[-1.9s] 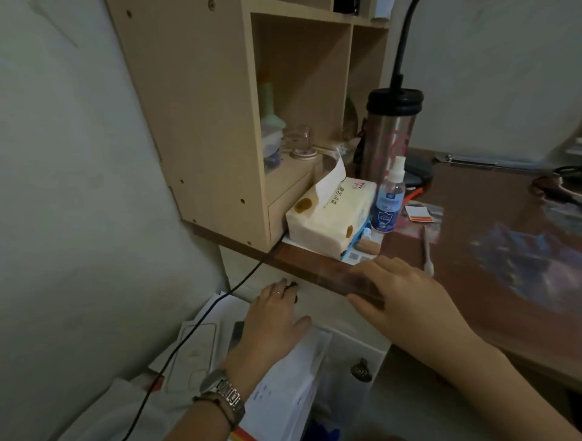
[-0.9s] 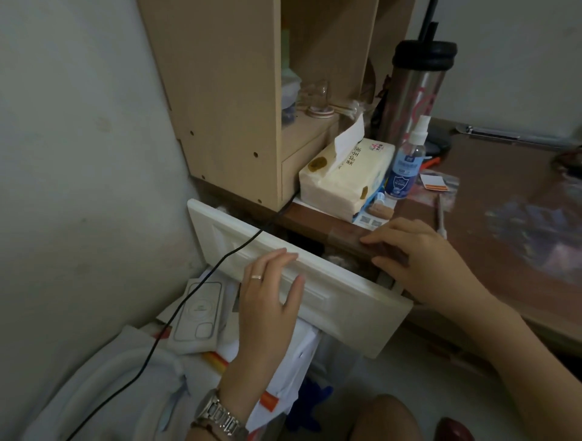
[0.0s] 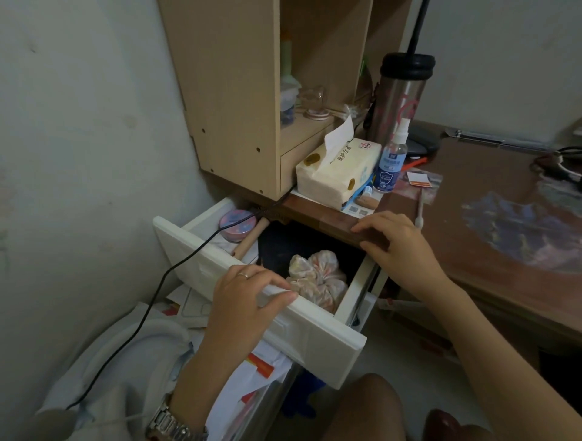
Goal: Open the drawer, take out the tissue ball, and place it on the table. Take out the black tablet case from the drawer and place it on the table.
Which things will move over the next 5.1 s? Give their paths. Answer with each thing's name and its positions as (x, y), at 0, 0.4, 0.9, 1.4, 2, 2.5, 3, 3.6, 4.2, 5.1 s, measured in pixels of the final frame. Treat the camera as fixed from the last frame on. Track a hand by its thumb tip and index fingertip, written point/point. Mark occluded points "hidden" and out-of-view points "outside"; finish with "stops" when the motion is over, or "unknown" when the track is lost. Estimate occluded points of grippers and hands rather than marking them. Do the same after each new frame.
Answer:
white desk drawer: (255, 296) (242, 315) stops
cream crumpled tissue ball (scrunchie): (316, 280) (316, 280) (316, 280) (303, 305) (376, 225) (548, 206) (545, 222) (537, 216) stops
black tablet case: (296, 250) (296, 250) (296, 250) (296, 250) (296, 250) (296, 250) (296, 250) (296, 250) (296, 250) (283, 274)
left hand: (294, 291)/(291, 286) (279, 316)/(273, 308) (280, 302)/(277, 298) (293, 297)/(301, 289) (360, 208)/(378, 193) (521, 190)/(555, 175) (535, 213)/(535, 199) (482, 186)/(493, 173) (265, 261)/(267, 245) (272, 292)/(257, 267)
right hand: (364, 244)/(353, 229) (364, 244)/(353, 230) (364, 244)/(354, 230) (364, 244)/(354, 230) (453, 224)/(442, 208) outside outside outside (346, 253)/(341, 221) (300, 293)/(308, 252)

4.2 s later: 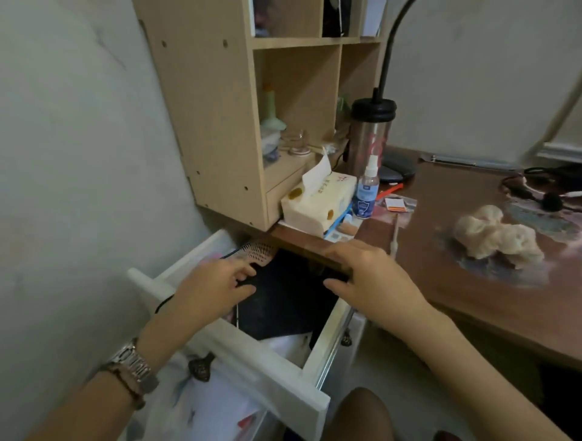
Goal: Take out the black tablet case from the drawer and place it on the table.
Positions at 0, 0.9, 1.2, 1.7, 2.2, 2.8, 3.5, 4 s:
black tablet case: (280, 298) (273, 299) (272, 299) (272, 293) (271, 284) (277, 303) (518, 273) outside
left hand: (254, 289)/(255, 274) (263, 317)/(249, 294) (266, 318)/(250, 291) (265, 309)/(247, 280) (258, 288)/(243, 263) (253, 310)/(244, 285) (503, 283)/(444, 232) outside
right hand: (322, 279)/(317, 251) (289, 316)/(297, 277) (288, 317)/(295, 276) (283, 312)/(295, 276) (281, 298)/(296, 276) (297, 322)/(310, 286) outside/(548, 252) outside

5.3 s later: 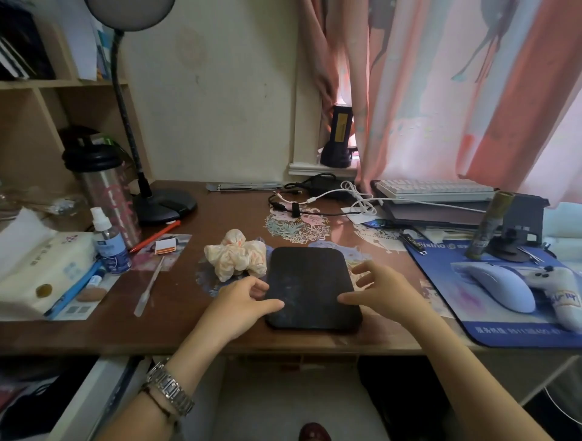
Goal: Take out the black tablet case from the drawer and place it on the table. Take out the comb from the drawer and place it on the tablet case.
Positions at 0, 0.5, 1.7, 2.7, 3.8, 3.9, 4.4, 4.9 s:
beige hairbrush (comb): outside outside outside outside outside outside (202, 292) (309, 262)
left hand: (284, 300)/(271, 286) (165, 305)/(155, 282) outside outside outside outside (155, 327)/(170, 293) (284, 283)/(294, 259)
right hand: (335, 297)/(347, 272) (263, 291)/(263, 258) (2, 380)/(12, 343) outside (85, 366)/(84, 326) (123, 355)/(124, 316) (297, 310)/(297, 275) (354, 295)/(356, 267)

